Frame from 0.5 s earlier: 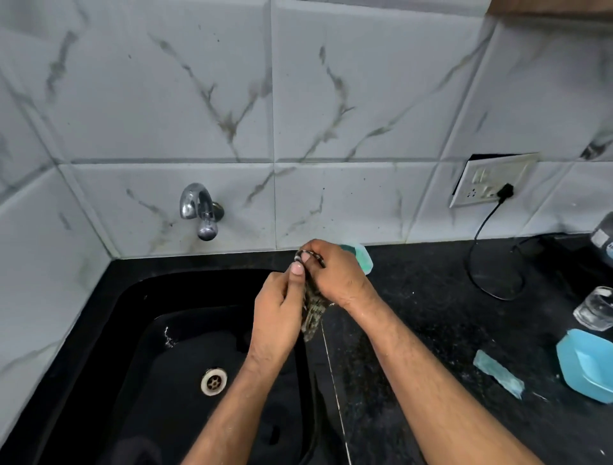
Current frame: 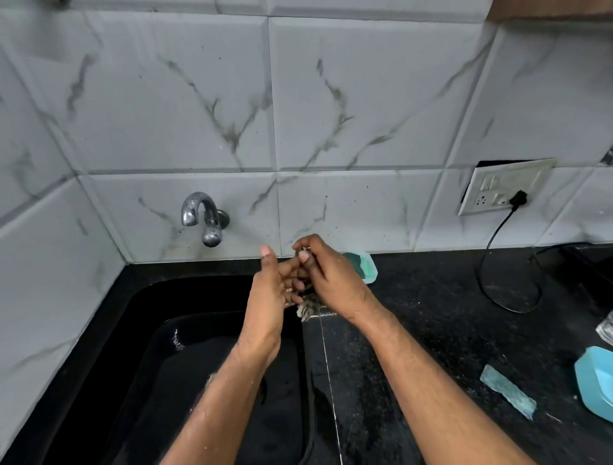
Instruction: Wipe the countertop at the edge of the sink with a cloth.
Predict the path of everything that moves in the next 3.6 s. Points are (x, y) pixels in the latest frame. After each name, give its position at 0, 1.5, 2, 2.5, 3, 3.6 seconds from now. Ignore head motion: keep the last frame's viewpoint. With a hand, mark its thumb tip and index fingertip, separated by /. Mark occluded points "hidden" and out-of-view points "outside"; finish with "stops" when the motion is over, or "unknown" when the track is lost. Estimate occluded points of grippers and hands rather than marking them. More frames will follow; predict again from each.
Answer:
black and white checkered cloth: (308, 299) (303, 259) (301, 289) (305, 305) (310, 265) (319, 262)
left hand: (266, 248)/(311, 257) (304, 258)/(310, 258) (280, 258)/(283, 260) (300, 298)/(282, 300) (307, 267)/(294, 258) (315, 274)/(309, 265)
right hand: (302, 252)/(297, 248) (307, 235)/(299, 244) (291, 254)/(285, 247) (319, 293)/(324, 282) (328, 270)/(324, 268) (324, 279)/(322, 274)

